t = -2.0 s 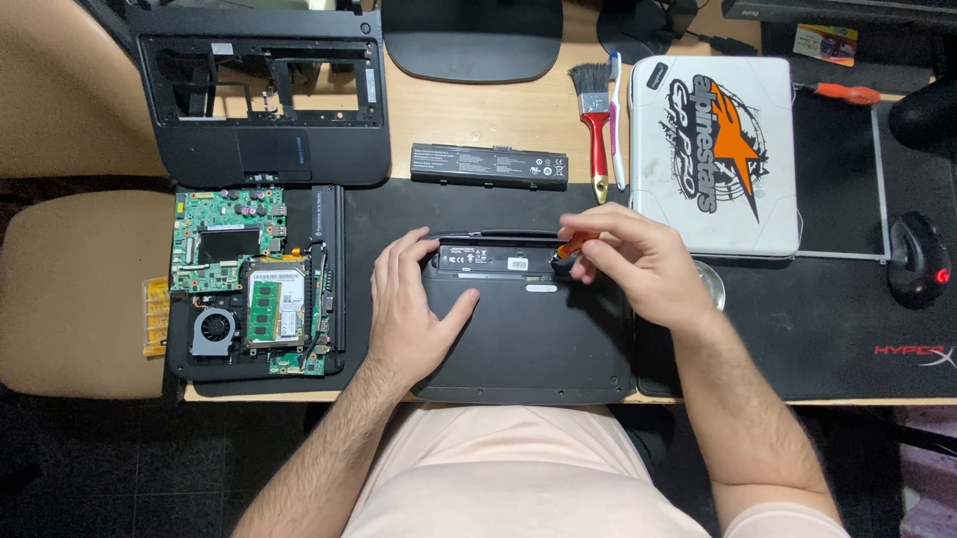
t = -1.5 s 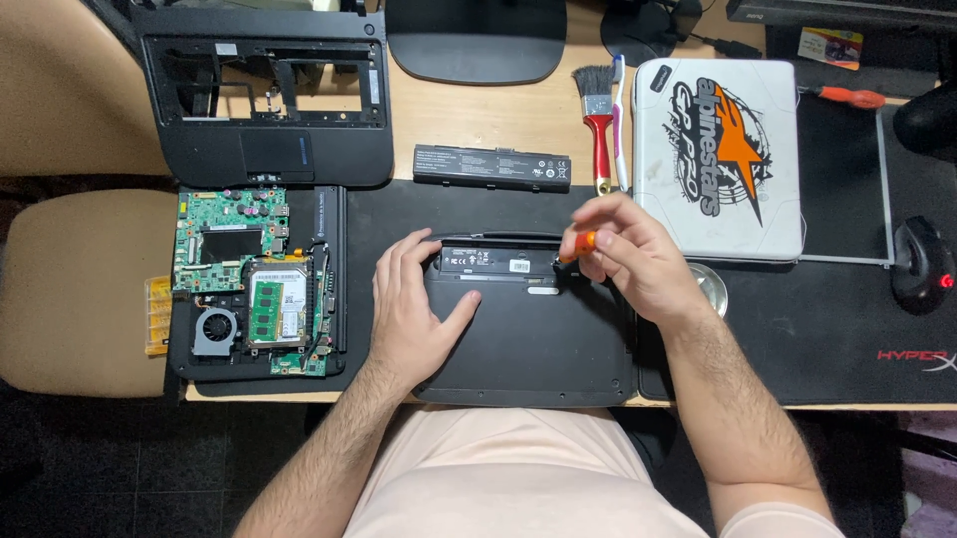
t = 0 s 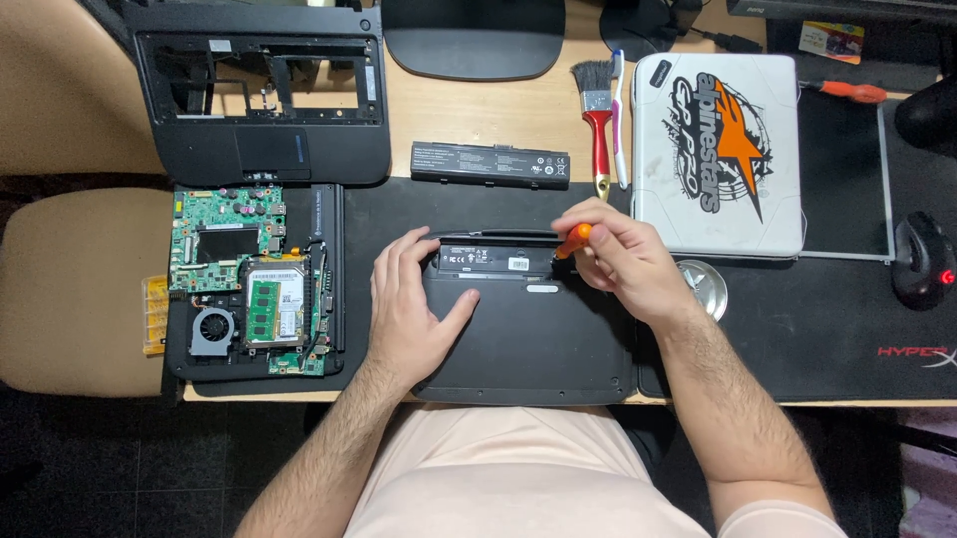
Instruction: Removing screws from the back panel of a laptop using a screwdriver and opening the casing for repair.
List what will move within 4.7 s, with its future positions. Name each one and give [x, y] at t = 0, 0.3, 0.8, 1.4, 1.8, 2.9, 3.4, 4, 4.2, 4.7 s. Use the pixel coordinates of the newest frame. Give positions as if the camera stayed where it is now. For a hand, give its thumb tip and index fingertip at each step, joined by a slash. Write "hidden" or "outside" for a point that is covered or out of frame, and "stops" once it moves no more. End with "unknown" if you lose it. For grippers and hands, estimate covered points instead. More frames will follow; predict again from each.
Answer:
orange-handled screwdriver with yellow cap: [573, 241] [572, 244] [573, 237] [584, 226] [598, 225] [742, 282] [610, 264] [459, 229] [455, 232] [443, 245]
right hand: [592, 223]/[560, 228] [579, 236]/[562, 231] [593, 220]/[558, 216] [603, 214]/[577, 196] [633, 206]/[610, 195] [726, 268]/[730, 277] [580, 264]/[579, 260] [456, 243]/[448, 200] [455, 244]/[447, 207] [439, 237]/[409, 223]

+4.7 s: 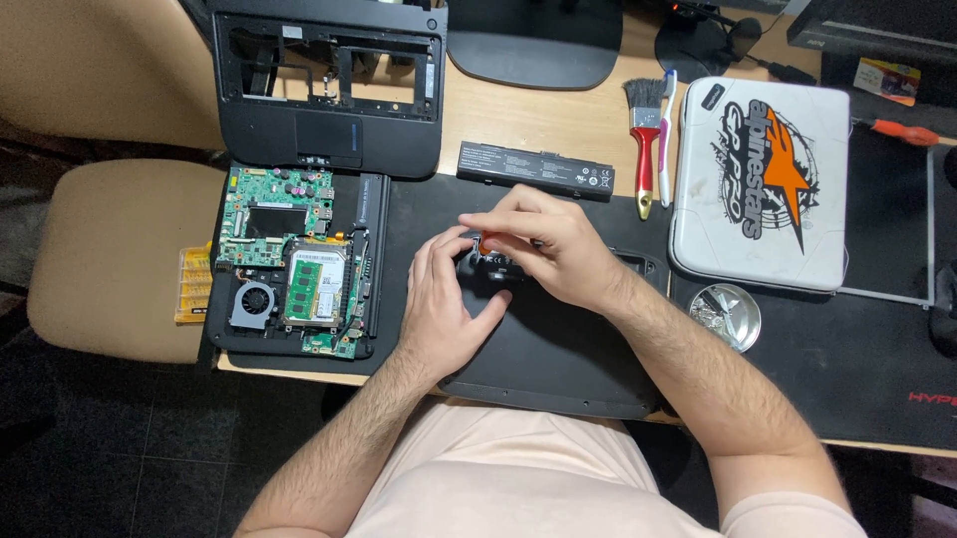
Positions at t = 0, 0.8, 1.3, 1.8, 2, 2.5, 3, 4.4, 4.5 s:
orange-handled screwdriver with yellow cap: [490, 242] [496, 242] [497, 236] [501, 234] [497, 237] [500, 233] [505, 234] [799, 307] [802, 309]
left hand: [506, 295]/[472, 246] [507, 297]/[475, 247] [505, 296]/[473, 246] [506, 297]/[474, 247] [506, 296]/[474, 246] [507, 296]/[474, 246] [507, 297]/[473, 247] [519, 310]/[470, 242] [517, 312]/[469, 261]
right hand: [487, 234]/[461, 218] [494, 234]/[488, 229] [511, 214]/[478, 224] [516, 216]/[493, 202] [510, 220]/[489, 228] [515, 214]/[478, 214] [498, 236]/[497, 218] [774, 295]/[762, 299] [786, 294]/[777, 304]

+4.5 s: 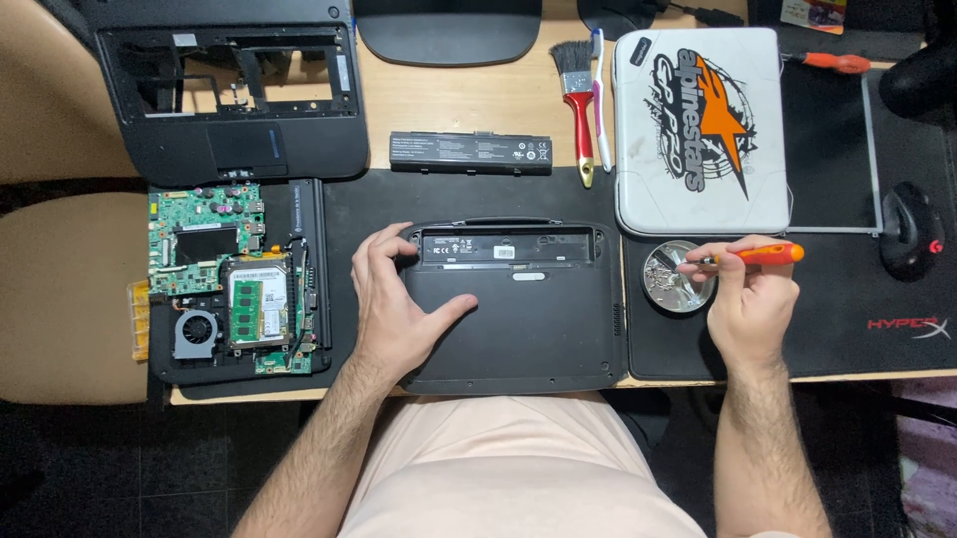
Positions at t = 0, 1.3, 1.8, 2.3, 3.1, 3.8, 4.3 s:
orange-handled screwdriver with yellow cap: [751, 257] [682, 278] [675, 297] [663, 279] [645, 310] [635, 320] [634, 322]
closed black laptop with carry handle: [510, 306] [503, 297] [504, 294] [496, 269] [494, 253] stops
left hand: [472, 301]/[413, 257] [464, 286]/[405, 263] [484, 395]/[435, 264] [469, 360]/[442, 253] [470, 323]/[446, 258] stops
right hand: [734, 244]/[727, 255] [668, 275]/[648, 275] [661, 293]/[644, 303] [648, 273]/[631, 288] [624, 317]/[679, 279] [615, 318]/[648, 309] [613, 318]/[647, 311]

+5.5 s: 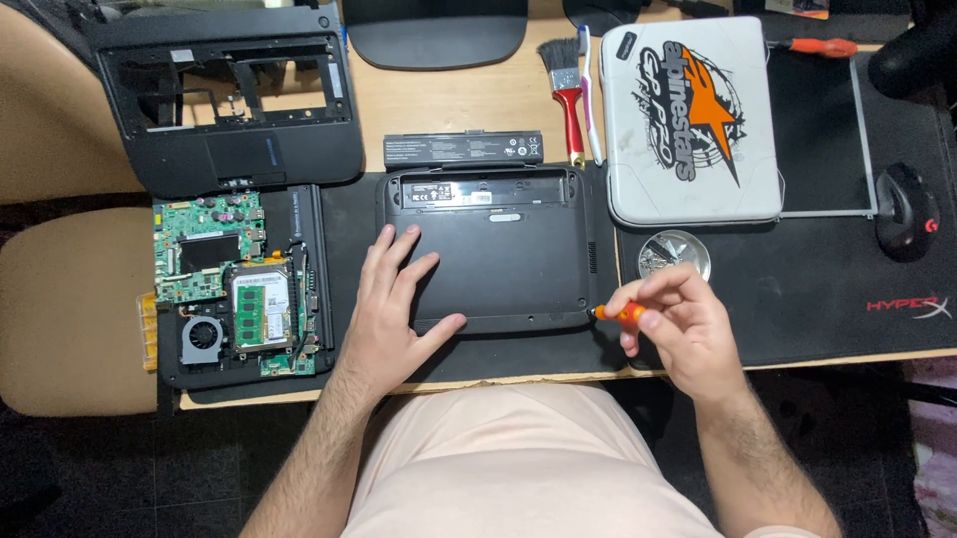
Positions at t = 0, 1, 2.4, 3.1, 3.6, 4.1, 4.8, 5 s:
orange-handled screwdriver with yellow cap: [621, 312] [620, 308] [617, 304] [618, 305] [618, 302] [627, 306] [650, 299] [635, 304]
right hand: [641, 312]/[644, 294] [637, 300]/[621, 308] [646, 296]/[602, 285] [639, 297]/[620, 292] [639, 298]/[608, 261] [618, 311]/[624, 291] [656, 295]/[652, 278] [626, 302]/[629, 291]

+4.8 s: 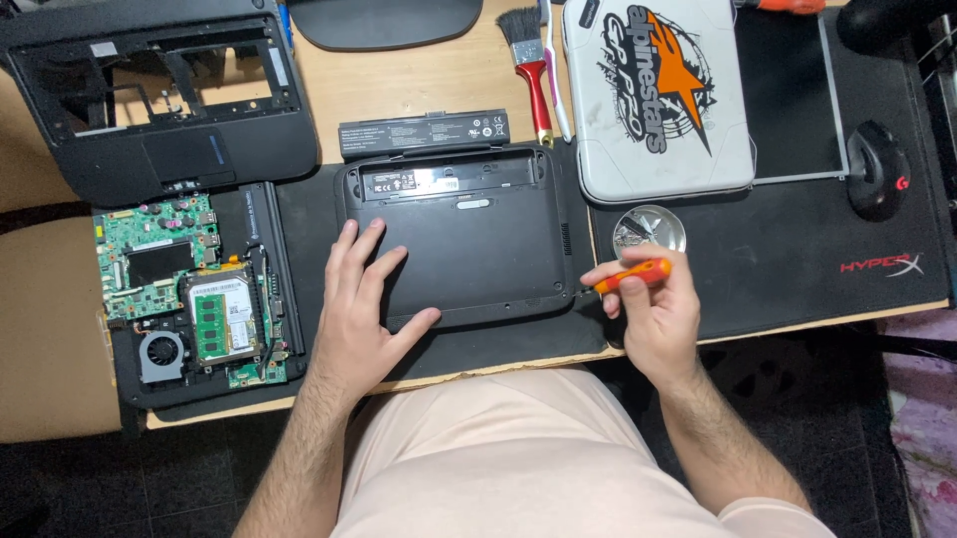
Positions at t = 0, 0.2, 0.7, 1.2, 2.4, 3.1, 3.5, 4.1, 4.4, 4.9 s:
orange-handled screwdriver with yellow cap: [625, 278] [611, 285] [610, 284] [606, 283] [612, 279] [728, 240] [745, 256] [496, 298] [434, 306] [417, 335]
left hand: [437, 309]/[406, 250] [437, 309]/[406, 250] [437, 309]/[406, 250] [436, 308]/[407, 251] [436, 308]/[407, 251] [437, 308]/[407, 250] [435, 306]/[404, 252] [444, 337]/[410, 256] [443, 334]/[413, 256] [438, 331]/[413, 256]
right hand: [631, 274]/[627, 256] [602, 283]/[604, 271] [604, 283]/[605, 270] [598, 288]/[598, 240] [602, 281]/[612, 263] [712, 228]/[722, 227] [733, 240]/[736, 246] [487, 309]/[501, 264] [432, 312]/[421, 281] [412, 357]/[406, 334]

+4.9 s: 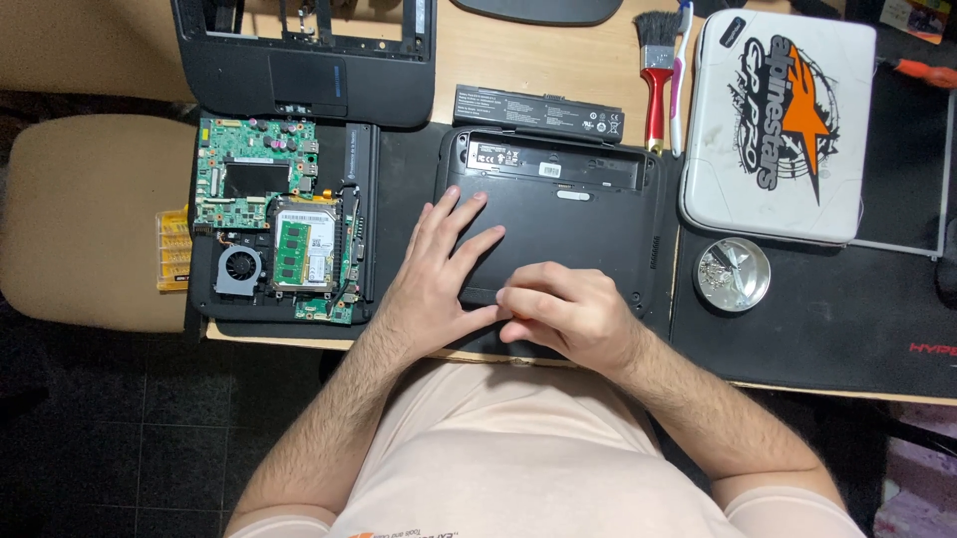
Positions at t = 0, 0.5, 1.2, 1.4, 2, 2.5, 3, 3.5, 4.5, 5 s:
orange-handled screwdriver with yellow cap: [508, 306] [516, 300] [513, 295] [520, 302] [512, 293] [515, 296] [509, 299] [512, 287] [799, 269] [771, 260]
left hand: [506, 309]/[507, 229] [508, 308]/[504, 229] [513, 311]/[503, 229] [510, 308]/[504, 228] [513, 310]/[505, 228] [507, 305]/[504, 228] [511, 307]/[505, 228] [508, 307]/[504, 228] [510, 311]/[503, 231] [499, 303]/[469, 222]
right hand: [499, 327]/[497, 303] [516, 315]/[493, 278] [518, 293]/[492, 296] [502, 319]/[505, 284] [523, 281]/[494, 296] [509, 312]/[502, 279] [506, 299]/[484, 298] [497, 310]/[494, 262] [759, 261]/[766, 254] [730, 249]/[734, 250]

